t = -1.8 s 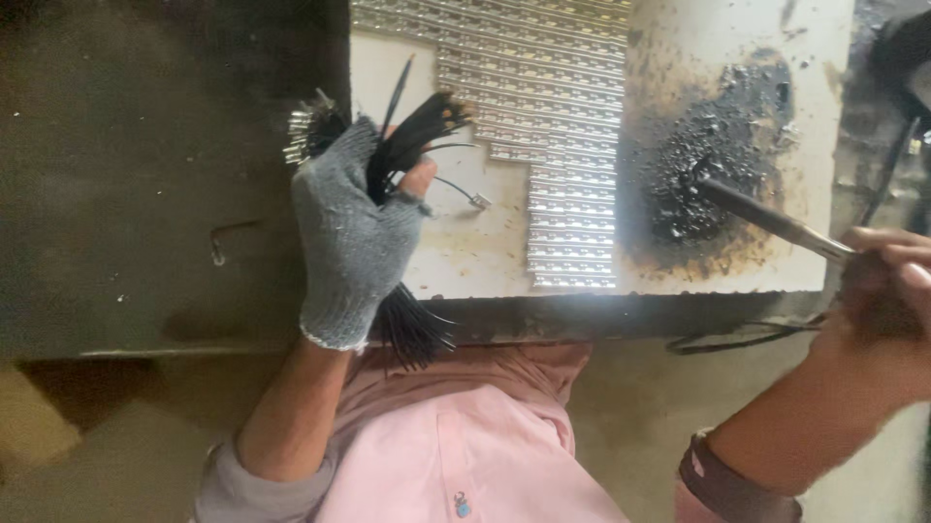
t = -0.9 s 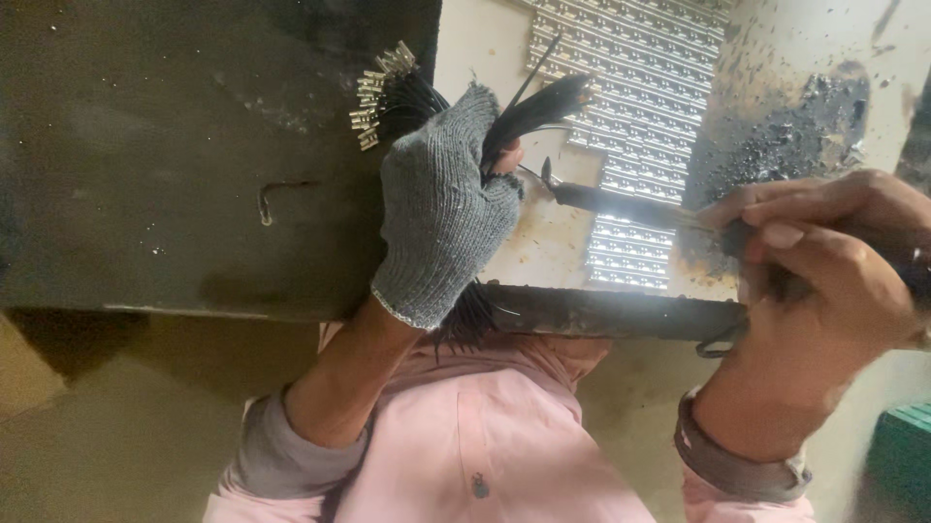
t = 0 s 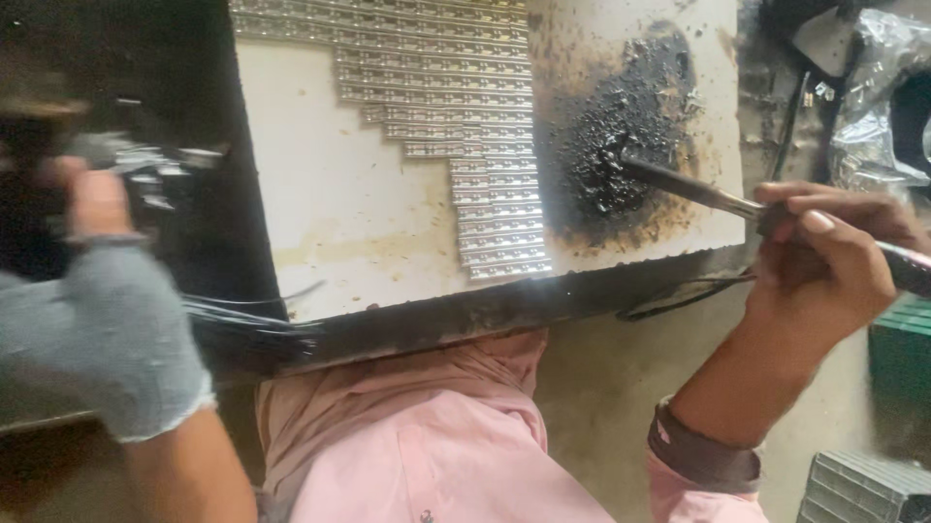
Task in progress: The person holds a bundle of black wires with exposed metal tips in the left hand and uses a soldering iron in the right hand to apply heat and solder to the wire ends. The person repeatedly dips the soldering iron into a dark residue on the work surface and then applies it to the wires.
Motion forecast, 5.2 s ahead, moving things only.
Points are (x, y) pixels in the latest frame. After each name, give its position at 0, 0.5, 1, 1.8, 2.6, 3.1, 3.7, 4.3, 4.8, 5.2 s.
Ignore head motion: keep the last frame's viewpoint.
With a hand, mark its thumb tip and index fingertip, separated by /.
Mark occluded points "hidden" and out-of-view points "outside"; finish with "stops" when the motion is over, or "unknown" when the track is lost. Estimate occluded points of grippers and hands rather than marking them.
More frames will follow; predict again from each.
bundle of black wires: (32, 167) (290, 186) (318, 158) (329, 165) (315, 165) (310, 168) (335, 164) (350, 161) (349, 165) (336, 174)
soldering iron: (756, 214) (759, 206) (579, 180) (546, 171) (773, 218) (760, 218) (584, 201) (575, 173) (641, 154) (779, 200)
left hand: (135, 185)/(139, 189) (343, 161)/(338, 160) (354, 134)/(342, 139) (354, 144)/(345, 149) (350, 143)/(341, 154) (353, 152)/(343, 157) (360, 150)/(346, 160) (363, 166)/(346, 155) (361, 162)/(345, 146) (352, 149)/(343, 163)
right hand: (832, 227)/(819, 237) (808, 224)/(806, 230) (610, 167)/(621, 171) (570, 154)/(552, 150) (843, 241)/(825, 244) (825, 228)/(808, 230) (635, 183)/(629, 194) (616, 152)/(612, 165) (689, 186)/(687, 186) (858, 254)/(830, 240)

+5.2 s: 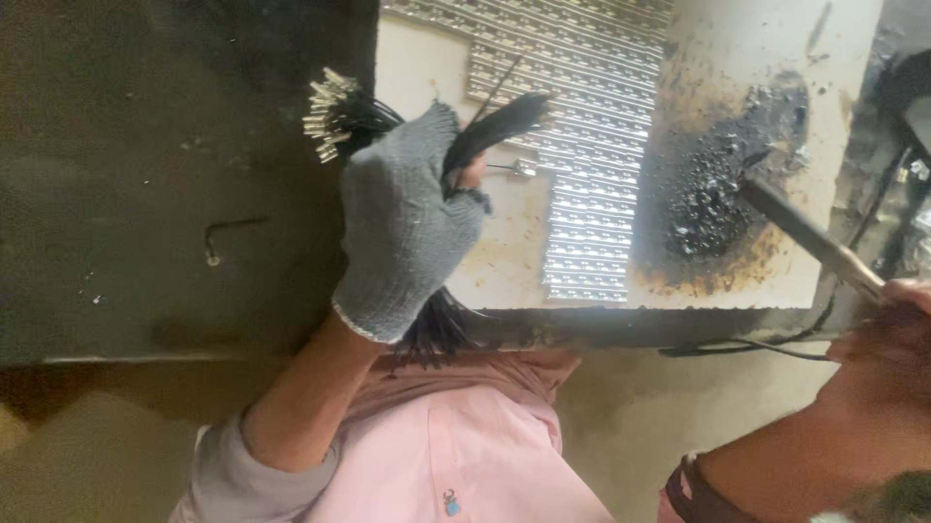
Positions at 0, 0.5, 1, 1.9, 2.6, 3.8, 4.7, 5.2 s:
bundle of black wires: (449, 169) (243, 138) (429, 160) (479, 163) (481, 158) (456, 198) (445, 203) (269, 174)
soldering iron: (851, 269) (833, 293) (823, 275) (689, 213) (848, 244) (666, 268) (834, 290) (826, 284)
left hand: (470, 147)/(459, 159) (278, 145)/(275, 126) (481, 145)/(485, 151) (494, 153)/(492, 152) (497, 147)/(495, 138) (472, 200)/(455, 189) (463, 198)/(454, 200) (303, 161)/(303, 161)
right hand: (922, 337)/(895, 318) (892, 317)/(869, 327) (842, 294)/(854, 304) (734, 220)/(732, 208) (885, 307)/(867, 301) (723, 262)/(690, 246) (899, 345)/(873, 329) (896, 326)/(868, 322)

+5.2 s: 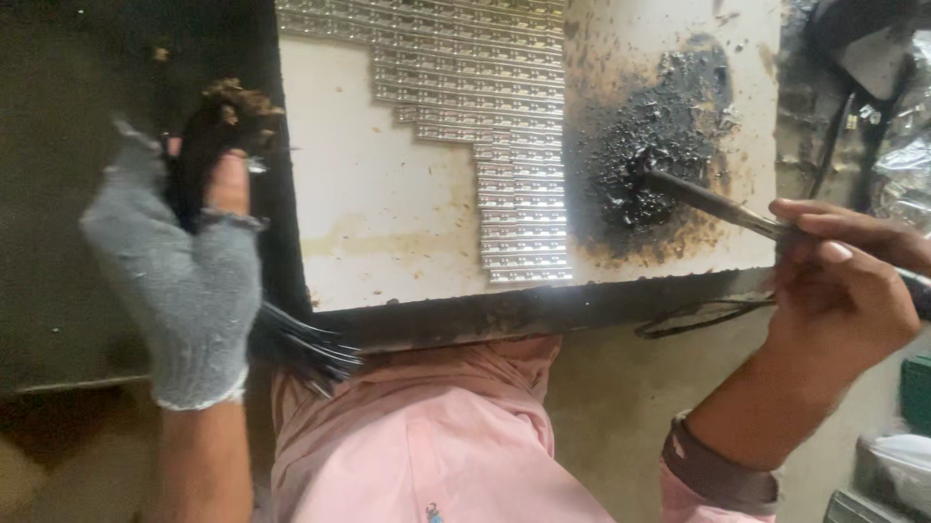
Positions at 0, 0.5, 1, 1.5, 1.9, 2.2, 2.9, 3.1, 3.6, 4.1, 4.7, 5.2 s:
bundle of black wires: (189, 186) (304, 137) (325, 122) (331, 122) (328, 121) (279, 129) (306, 158) (314, 143) (356, 135) (365, 138) (364, 132) (324, 146)
soldering iron: (778, 232) (675, 201) (557, 120) (552, 114) (739, 132) (797, 243) (742, 223) (674, 205) (585, 149) (574, 136) (582, 142) (790, 230)
left hand: (220, 170)/(224, 171) (354, 112)/(344, 114) (352, 108)/(337, 115) (350, 110)/(341, 118) (341, 107)/(334, 115) (299, 132)/(306, 130) (348, 142)/(348, 149) (363, 126)/(361, 125) (381, 120)/(380, 120) (376, 124)/(373, 122) (371, 126)/(373, 119) (337, 138)/(352, 142)
right hand: (852, 264)/(825, 265) (735, 224)/(732, 227) (586, 119)/(593, 124) (591, 99)/(596, 125) (782, 178)/(762, 187) (872, 275)/(844, 276) (803, 256)/(787, 265) (744, 214)/(730, 232) (603, 151)/(628, 146) (612, 124)/(622, 140) (641, 143)/(646, 163) (879, 263)/(853, 271)

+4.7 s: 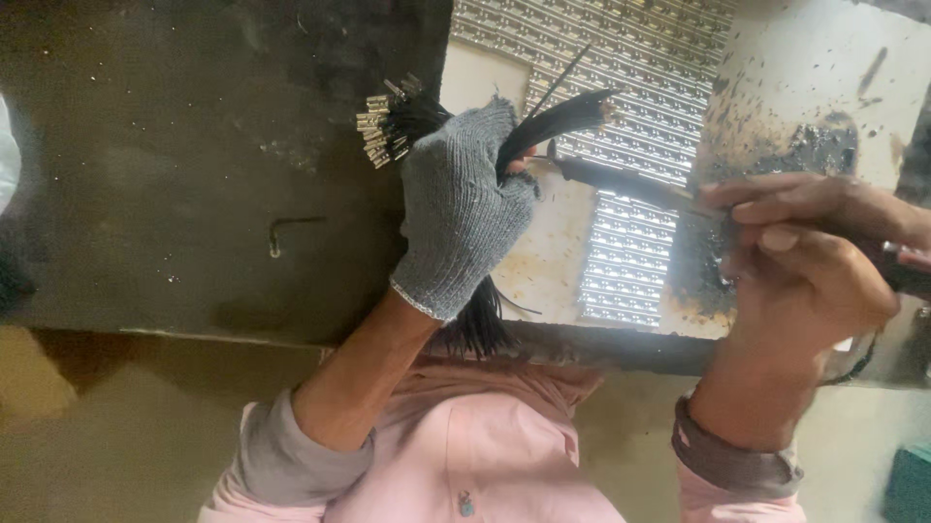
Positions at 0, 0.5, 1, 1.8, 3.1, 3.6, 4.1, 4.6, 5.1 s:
bundle of black wires: (503, 157) (465, 164) (395, 197) (480, 131) (494, 131) (264, 93) (496, 168) (491, 161) (506, 166)
soldering iron: (720, 212) (881, 326) (868, 317) (756, 224) (872, 246) (862, 331) (835, 317) (778, 263) (743, 223)
left hand: (512, 153)/(516, 146) (479, 158)/(491, 164) (430, 187)/(429, 187) (520, 127)/(517, 123) (509, 125)/(509, 123) (322, 101)/(318, 88) (528, 163)/(521, 148) (535, 148)/(530, 152) (524, 162)/(532, 152)
right hand: (786, 229)/(785, 248) outside outside/(911, 374) (819, 230)/(809, 262) (911, 320)/(886, 336) (930, 379)/(905, 384) (889, 363)/(879, 365) (829, 259)/(841, 286) (784, 211)/(803, 241)

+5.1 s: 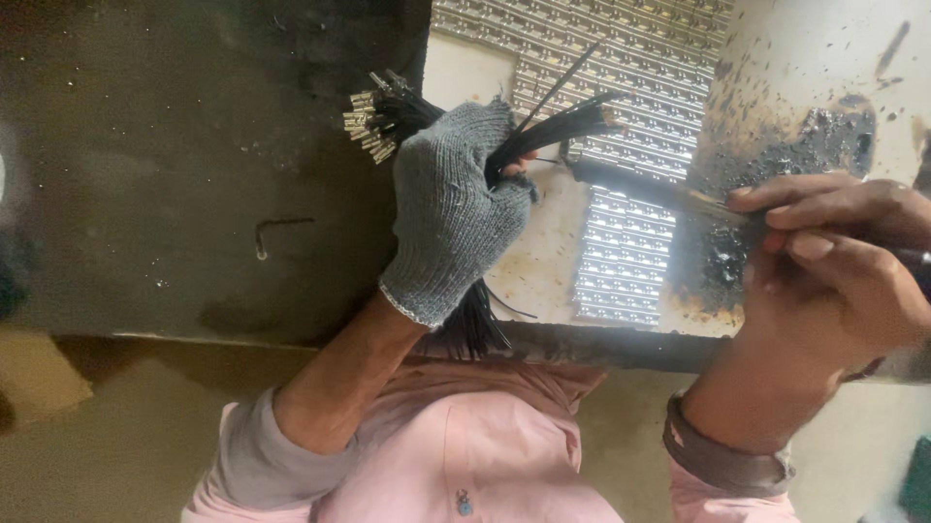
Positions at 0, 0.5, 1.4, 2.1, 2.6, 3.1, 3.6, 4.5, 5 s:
bundle of black wires: (493, 163) (513, 162) (450, 164) (468, 185) (496, 157) (507, 161) (512, 165) (519, 157) (233, 141)
soldering iron: (742, 219) (707, 253) (823, 257) (883, 321) (798, 263) (760, 231) (753, 228) (769, 243) (903, 313)
left hand: (512, 158)/(520, 147) (524, 155)/(525, 136) (463, 139)/(483, 141) (520, 178)/(508, 187) (533, 138)/(541, 141) (531, 143)/(536, 146) (530, 146)/(531, 153) (540, 145)/(531, 157) (303, 127)/(298, 106)
right hand: (786, 206)/(806, 239) (757, 279)/(748, 273) (916, 306)/(907, 316) outside/(927, 366) (844, 262)/(876, 295) (798, 238)/(823, 256) (793, 233)/(825, 256) (811, 256)/(833, 277) outside

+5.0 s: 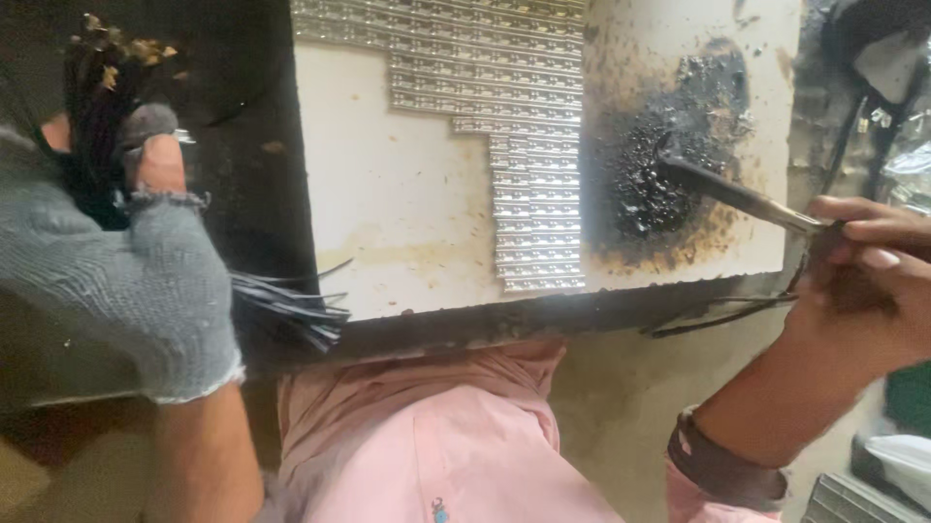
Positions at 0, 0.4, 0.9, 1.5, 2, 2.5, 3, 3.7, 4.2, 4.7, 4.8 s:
bundle of black wires: (96, 171) (339, 164) (380, 127) (394, 126) (391, 119) (95, 128) (287, 126) (327, 93) (340, 96) (331, 91) (327, 90)
soldering iron: (807, 227) (793, 237) (651, 163) (594, 159) (781, 147) (800, 250) (768, 214) (570, 97) (547, 104) (701, 113) (777, 156)
left hand: (174, 147)/(164, 126) (379, 152)/(384, 154) (421, 107)/(405, 108) (416, 110)/(411, 111) (408, 110)/(404, 110) (176, 116)/(181, 121) (335, 104)/(335, 108) (348, 79)/(344, 80) (353, 94)/(341, 82) (343, 93)/(331, 86) (335, 87)/(331, 85)
right hand: (880, 259)/(863, 270) (856, 274)/(843, 282) (683, 163)/(709, 175) (635, 142)/(625, 165) (820, 183)/(792, 187) (868, 278)/(847, 280) (815, 248)/(801, 261) (627, 83)/(620, 131) (582, 91)/(567, 88) (751, 143)/(730, 159) (823, 201)/(799, 216)

